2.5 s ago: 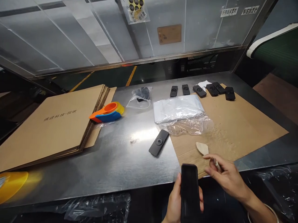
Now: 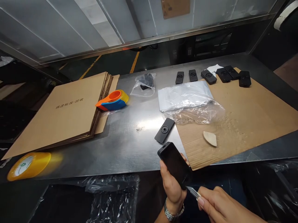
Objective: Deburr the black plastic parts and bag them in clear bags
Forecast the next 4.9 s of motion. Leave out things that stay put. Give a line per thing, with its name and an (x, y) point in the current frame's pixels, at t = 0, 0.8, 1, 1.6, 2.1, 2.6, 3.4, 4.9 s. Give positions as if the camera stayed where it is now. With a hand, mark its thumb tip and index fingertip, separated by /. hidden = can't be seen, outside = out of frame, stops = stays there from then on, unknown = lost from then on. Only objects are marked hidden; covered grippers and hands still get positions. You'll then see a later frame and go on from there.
black plastic shell: (175, 165) (175, 165) (175, 165) (165, 172) (164, 177) (165, 176) (173, 166) (180, 165)
white-handled craft knife: (197, 196) (199, 194) (199, 194) (196, 193) (194, 194) (194, 193) (205, 183) (206, 181)
left hand: (161, 159)/(181, 159) (162, 159)/(181, 159) (161, 161)/(181, 160) (148, 177)/(155, 155) (147, 189)/(151, 160) (148, 183)/(152, 159) (160, 159)/(169, 147) (167, 155)/(186, 157)
right hand: (198, 196)/(204, 217) (200, 197)/(205, 215) (199, 197)/(208, 218) (209, 198)/(195, 182) (200, 215)/(194, 184) (204, 204)/(194, 182) (214, 190)/(203, 174) (214, 184)/(211, 187)

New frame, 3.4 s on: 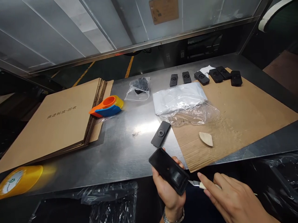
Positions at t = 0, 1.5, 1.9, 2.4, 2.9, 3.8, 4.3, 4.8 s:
black plastic shell: (169, 170) (176, 168) (179, 167) (197, 171) (207, 186) (205, 188) (205, 189) (196, 170)
white-handled craft knife: (201, 185) (203, 183) (208, 195) (201, 188) (209, 166) (213, 180) (214, 155) (224, 157)
left hand: (156, 164)/(165, 151) (162, 159)/(182, 160) (169, 155)/(186, 160) (188, 156)/(200, 167) (195, 163)/(211, 174) unknown
right hand: (210, 191)/(199, 175) (211, 185)/(209, 188) (206, 194)/(210, 208) (199, 192)/(207, 196) (202, 171)/(201, 164) (208, 191)/(209, 184) (204, 159)/(211, 169) (212, 166)/(208, 164)

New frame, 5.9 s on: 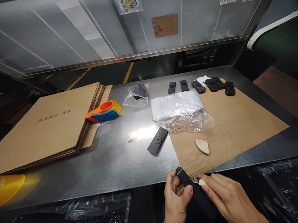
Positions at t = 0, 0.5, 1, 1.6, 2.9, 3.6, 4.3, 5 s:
black plastic shell: (197, 192) (199, 192) (192, 182) (187, 146) (191, 152) (191, 152) (191, 155) (186, 152)
white-handled craft knife: (201, 182) (201, 179) (206, 164) (238, 142) stops
small clear plastic bag: hidden hidden hidden (195, 129) (195, 125) (186, 148) (180, 150) (182, 151)
left hand: (192, 187)/(181, 174) (194, 187)/(184, 176) (193, 181)/(182, 167) (197, 158)/(205, 144) (182, 128)/(184, 129) (169, 139)/(166, 142) (174, 147)/(165, 139) (171, 148)/(176, 140)
right hand: (205, 183)/(200, 184) (204, 184)/(195, 179) (210, 167)/(204, 163) (203, 133)/(201, 132) (212, 123)/(207, 129) (198, 145)/(197, 151) (194, 150)/(192, 147) (188, 147)/(182, 146)

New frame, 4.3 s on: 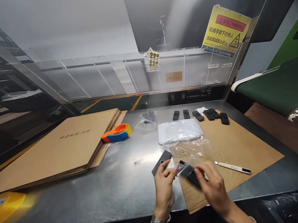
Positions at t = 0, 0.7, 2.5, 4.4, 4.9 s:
black plastic shell: (191, 174) (187, 172) (198, 180) outside hidden
small clear plastic bag: (183, 170) (184, 171) (196, 180) outside hidden
left hand: (178, 166)/(169, 160) (175, 168)/(179, 160) (202, 201)/(205, 193) outside unknown
right hand: (194, 170)/(193, 167) (189, 167)/(184, 167) (210, 188)/(203, 179) unknown

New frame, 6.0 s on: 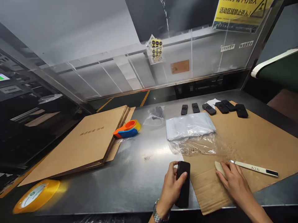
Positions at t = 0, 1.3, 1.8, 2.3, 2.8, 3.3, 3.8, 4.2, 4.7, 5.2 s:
black plastic shell: (183, 184) (189, 198) (189, 193) (185, 193) (185, 194) (182, 195) (180, 196) (171, 198) (167, 205) (166, 209)
white-handled craft knife: (255, 168) (254, 167) (242, 175) (224, 199) outside outside outside outside outside outside
left hand: (184, 171)/(180, 165) (179, 182)/(191, 181) (180, 180)/(190, 175) (173, 181)/(189, 179) (172, 184)/(188, 180) (170, 186)/(186, 181) (168, 190)/(182, 181) (159, 199)/(170, 183) (156, 215)/(170, 187) (158, 217)/(169, 189)
right hand: (218, 171)/(219, 164) (235, 164)/(236, 158) (237, 175)/(236, 177) unknown

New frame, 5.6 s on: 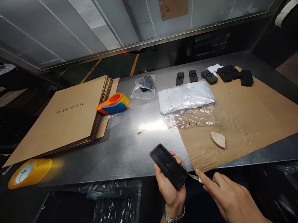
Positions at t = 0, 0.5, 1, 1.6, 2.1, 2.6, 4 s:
black plastic shell: (169, 167) (172, 168) (173, 167) (175, 168) (174, 170) (175, 168) (181, 163)
white-handled craft knife: (199, 180) (201, 186) (203, 185) (203, 187) (203, 187) (204, 185) (213, 208)
left hand: (156, 163)/(167, 154) (159, 163)/(173, 155) (162, 162)/(176, 155) (162, 162)/(178, 155) (162, 167)/(178, 158) (164, 162)/(179, 156) (172, 156)/(188, 153)
right hand: (210, 186)/(197, 170) (209, 192)/(201, 175) (211, 190)/(202, 175) (211, 192)/(204, 179) (211, 193)/(204, 179) (212, 190)/(204, 177) (206, 189)/(210, 214)

